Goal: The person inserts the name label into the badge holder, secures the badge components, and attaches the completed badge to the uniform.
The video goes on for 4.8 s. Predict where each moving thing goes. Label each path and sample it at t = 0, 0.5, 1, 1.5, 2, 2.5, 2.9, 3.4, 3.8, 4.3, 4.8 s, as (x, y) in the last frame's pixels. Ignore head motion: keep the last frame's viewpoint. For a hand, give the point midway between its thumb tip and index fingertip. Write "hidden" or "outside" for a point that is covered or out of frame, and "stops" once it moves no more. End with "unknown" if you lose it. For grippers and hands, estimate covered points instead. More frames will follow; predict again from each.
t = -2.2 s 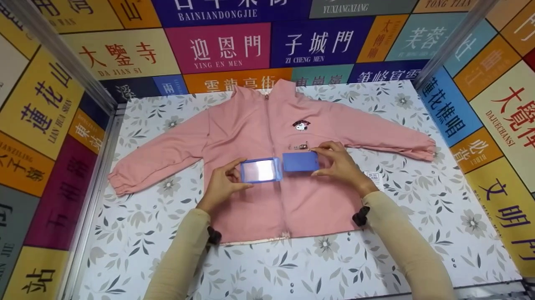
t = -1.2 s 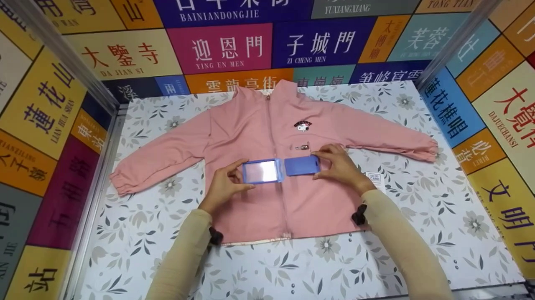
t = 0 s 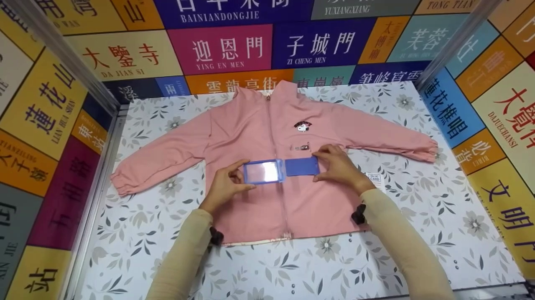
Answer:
right hand: (317, 163) (318, 162) (319, 160) (335, 156) (358, 158) (380, 165) (383, 171) (385, 173) stops

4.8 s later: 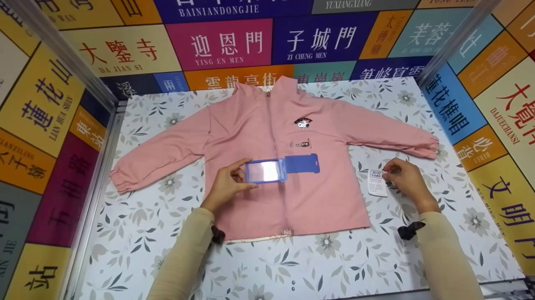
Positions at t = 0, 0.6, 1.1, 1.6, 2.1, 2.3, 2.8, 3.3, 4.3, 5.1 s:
white printed name label: (377, 182) (378, 180) (379, 175) (373, 165) (354, 158) (343, 159) (324, 162) (313, 164) (305, 166) (298, 167)
right hand: (389, 169) (392, 168) (394, 164) (387, 155) (366, 156) (355, 157) (335, 159) (326, 160) (319, 161) (313, 162)

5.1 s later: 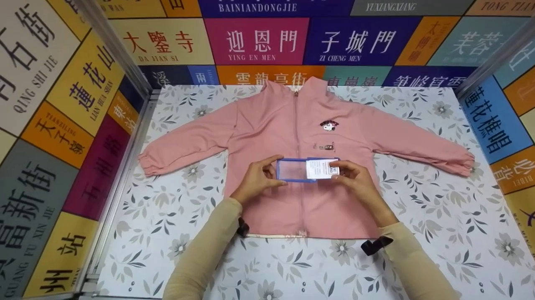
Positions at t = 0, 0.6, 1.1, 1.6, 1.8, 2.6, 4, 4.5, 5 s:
white printed name label: (323, 169) (318, 169) (315, 169) (311, 169) (310, 168) (308, 167) (307, 169) stops
right hand: (336, 166) (333, 167) (329, 166) (325, 166) (324, 166) (322, 165) (318, 167) (314, 167) (313, 167)

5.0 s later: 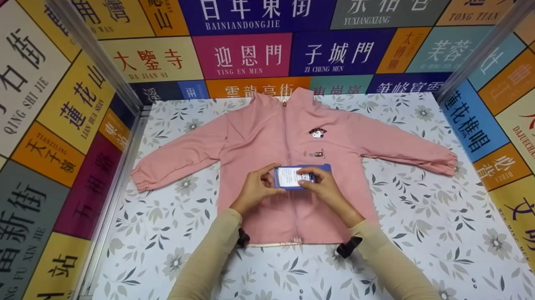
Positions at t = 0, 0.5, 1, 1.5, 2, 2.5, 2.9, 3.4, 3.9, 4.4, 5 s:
white printed name label: (294, 177) (295, 177) (291, 176) (289, 175) (287, 175) stops
right hand: (304, 174) (304, 173) (309, 169) (320, 165) (327, 165) (329, 167) (329, 168) (329, 170) (329, 172) (332, 170) (338, 162)

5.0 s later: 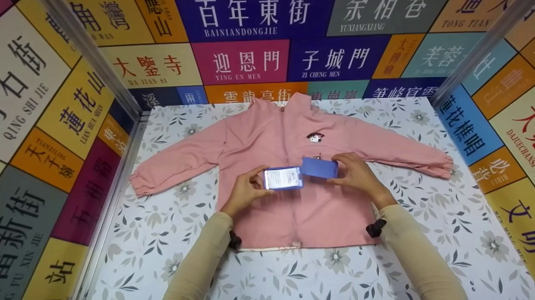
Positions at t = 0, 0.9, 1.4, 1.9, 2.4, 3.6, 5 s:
solid blue badge back cover: (319, 168) (316, 168) (313, 172) (313, 174) (311, 175) (304, 177) (301, 176)
right hand: (335, 166) (334, 166) (329, 169) (330, 171) (328, 171) (321, 172) (323, 172)

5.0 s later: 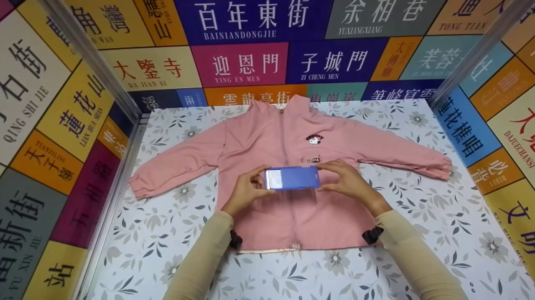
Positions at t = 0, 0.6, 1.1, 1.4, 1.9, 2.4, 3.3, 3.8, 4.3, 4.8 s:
solid blue badge back cover: (300, 178) (298, 178) (295, 179) (294, 179) (293, 179) (290, 180) (290, 179) stops
right hand: (322, 173) (319, 175) (316, 175) (316, 174) (314, 175) stops

